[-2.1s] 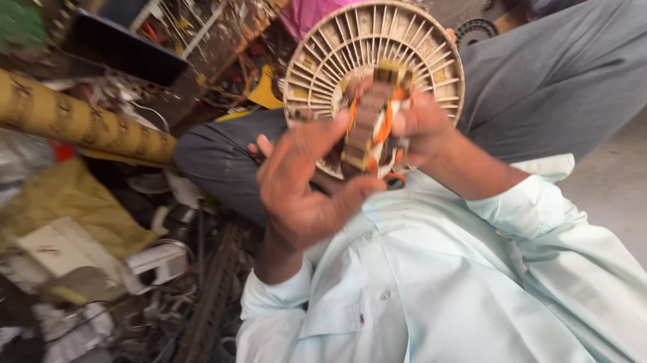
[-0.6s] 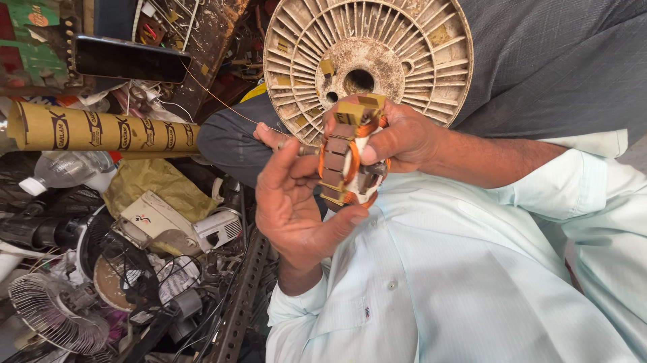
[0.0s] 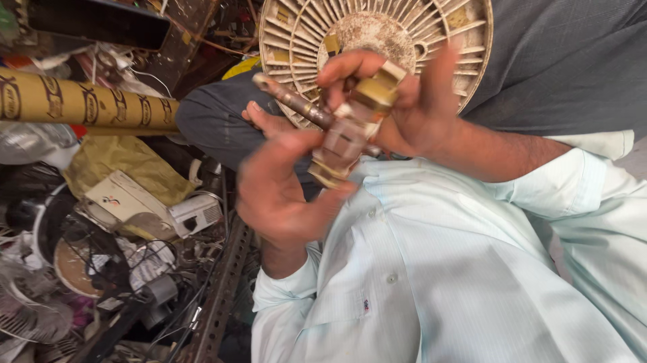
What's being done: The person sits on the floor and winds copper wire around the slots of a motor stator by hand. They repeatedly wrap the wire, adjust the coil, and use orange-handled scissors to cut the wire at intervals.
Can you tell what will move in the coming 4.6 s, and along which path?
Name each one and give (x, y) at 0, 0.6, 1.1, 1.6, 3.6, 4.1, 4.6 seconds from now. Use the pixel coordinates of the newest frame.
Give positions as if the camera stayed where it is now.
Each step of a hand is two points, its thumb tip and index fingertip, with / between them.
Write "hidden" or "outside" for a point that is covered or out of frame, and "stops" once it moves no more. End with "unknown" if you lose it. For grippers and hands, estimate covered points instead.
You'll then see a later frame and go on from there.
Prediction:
motor stator with copper coils and shaft: (354, 128) (402, 120) (401, 109) (331, 74) (346, 62) (335, 77) (331, 74)
left hand: (358, 186)/(309, 141) (419, 189)/(425, 170) (404, 175)/(396, 148) (308, 101)/(273, 47) (342, 74)/(330, 26) (339, 96)/(294, 42) outside
right hand: (411, 59)/(335, 86) (457, 78)/(404, 101) (449, 0)/(409, 83) (381, 48)/(361, 59) unknown

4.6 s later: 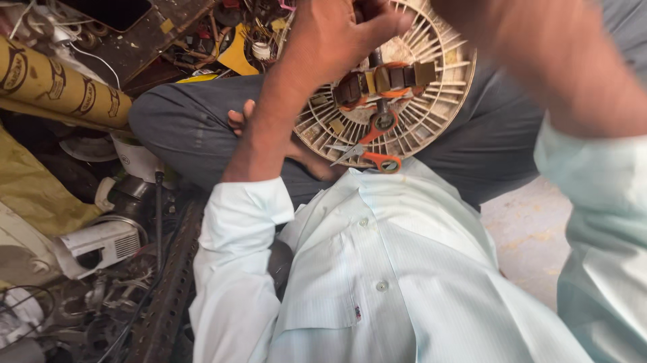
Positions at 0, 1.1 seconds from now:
left hand: (399, 25)/(387, 21) (369, 64)/(374, 48)
right hand: (431, 55)/(420, 40) (413, 99)/(397, 73)

